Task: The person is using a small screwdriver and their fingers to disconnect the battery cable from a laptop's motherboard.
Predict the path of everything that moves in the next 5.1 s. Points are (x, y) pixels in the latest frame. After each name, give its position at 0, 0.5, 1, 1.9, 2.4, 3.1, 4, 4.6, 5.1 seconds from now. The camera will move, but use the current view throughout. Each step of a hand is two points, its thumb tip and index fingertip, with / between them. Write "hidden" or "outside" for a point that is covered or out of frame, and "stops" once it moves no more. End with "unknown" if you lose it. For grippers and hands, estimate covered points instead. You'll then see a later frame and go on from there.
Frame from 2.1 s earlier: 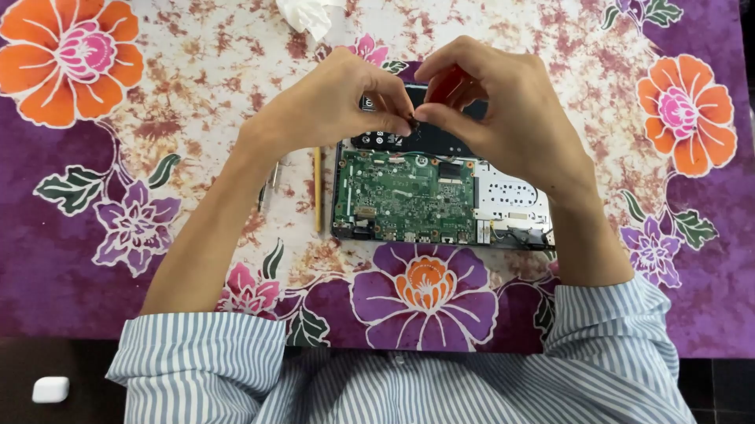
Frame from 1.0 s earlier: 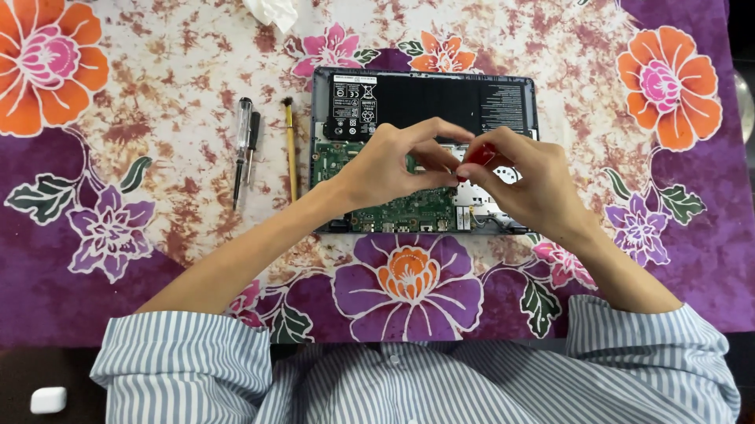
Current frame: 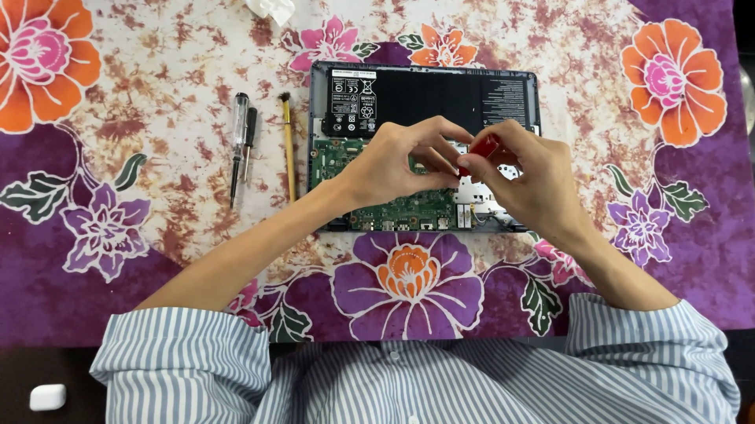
red-handled screwdriver: (479, 152) (482, 169) (476, 160) (485, 157) (482, 162) (486, 163) stops
left hand: (461, 188)/(476, 141) (469, 189)/(487, 134) (486, 179)/(485, 149) (482, 182)/(480, 159) (482, 179)/(492, 159) (486, 186)/(491, 153) (486, 185)/(487, 161) (492, 187)/(498, 162) (489, 179)/(490, 162)
right hand: (463, 162)/(470, 144) (473, 185)/(472, 175) (478, 162)/(479, 155) (490, 161)/(480, 150) (496, 162)/(486, 154) (497, 165)/(484, 153) (496, 175)/(484, 164) (503, 168)/(490, 161) (500, 169)/(486, 152)

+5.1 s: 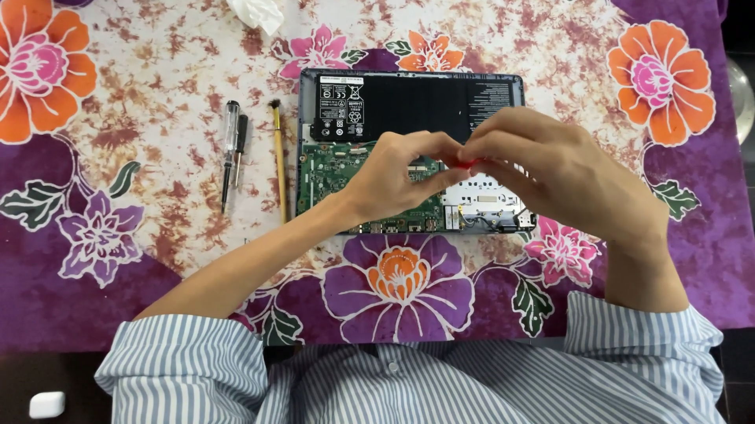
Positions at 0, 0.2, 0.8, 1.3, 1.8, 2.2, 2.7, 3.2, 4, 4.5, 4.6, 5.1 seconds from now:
right hand: (478, 169)/(464, 153) (480, 165)/(463, 152) (473, 172)/(461, 154) (481, 167)/(468, 158) (475, 175)/(463, 162) (466, 184)/(461, 164) (479, 170)/(470, 161) (483, 171)/(471, 166) (475, 174)/(469, 162) (475, 173)/(471, 158) stops

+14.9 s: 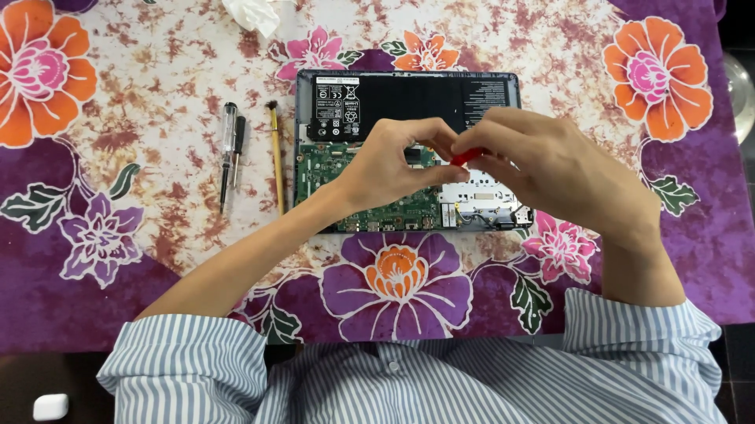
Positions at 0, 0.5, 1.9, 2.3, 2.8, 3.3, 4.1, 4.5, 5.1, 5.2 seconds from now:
red-handled screwdriver: (466, 155) (472, 159) (469, 162) (467, 160) (465, 160) (470, 163) (509, 104) (495, 115) (502, 186) (503, 191)
left hand: (468, 182)/(468, 156) (469, 176)/(471, 160) (466, 180)/(467, 162) (466, 181)/(467, 163) (471, 188)/(460, 160) (469, 182)/(465, 159) (434, 140)/(432, 119) (441, 140)/(440, 93) (453, 202)/(461, 183) (457, 218)/(467, 196)
right hand: (470, 164)/(460, 150) (474, 161)/(467, 156) (470, 166)/(460, 160) (470, 168)/(456, 159) (465, 177)/(461, 159) (474, 164)/(475, 165) (520, 87)/(532, 85) (499, 100)/(513, 100) (501, 192)/(503, 182) (499, 199)/(502, 188)

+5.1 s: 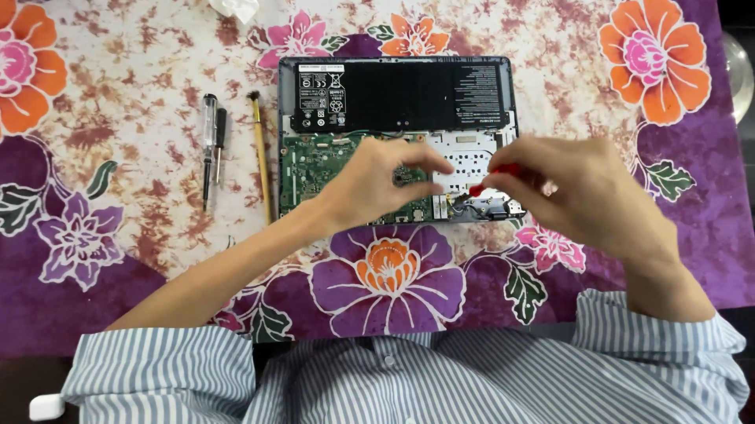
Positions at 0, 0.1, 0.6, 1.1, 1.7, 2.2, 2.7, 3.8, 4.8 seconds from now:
red-handled screwdriver: (493, 178) (495, 182) (492, 188) (488, 192) (477, 199) (482, 191) (486, 196) (484, 196) (493, 208)
left hand: (444, 195)/(451, 175) (449, 211)/(458, 188) (459, 217)/(470, 204) (456, 215)/(470, 205) (477, 212)/(469, 197) (484, 210)/(460, 193) (486, 218)/(476, 194) stops
right hand: (493, 183)/(494, 174) (490, 191)/(494, 179) (491, 195)/(492, 185) (484, 202)/(497, 193) (485, 214)/(477, 201) (489, 211)/(475, 181) (500, 212)/(496, 196) (504, 207)/(496, 187) (506, 218)/(489, 206)

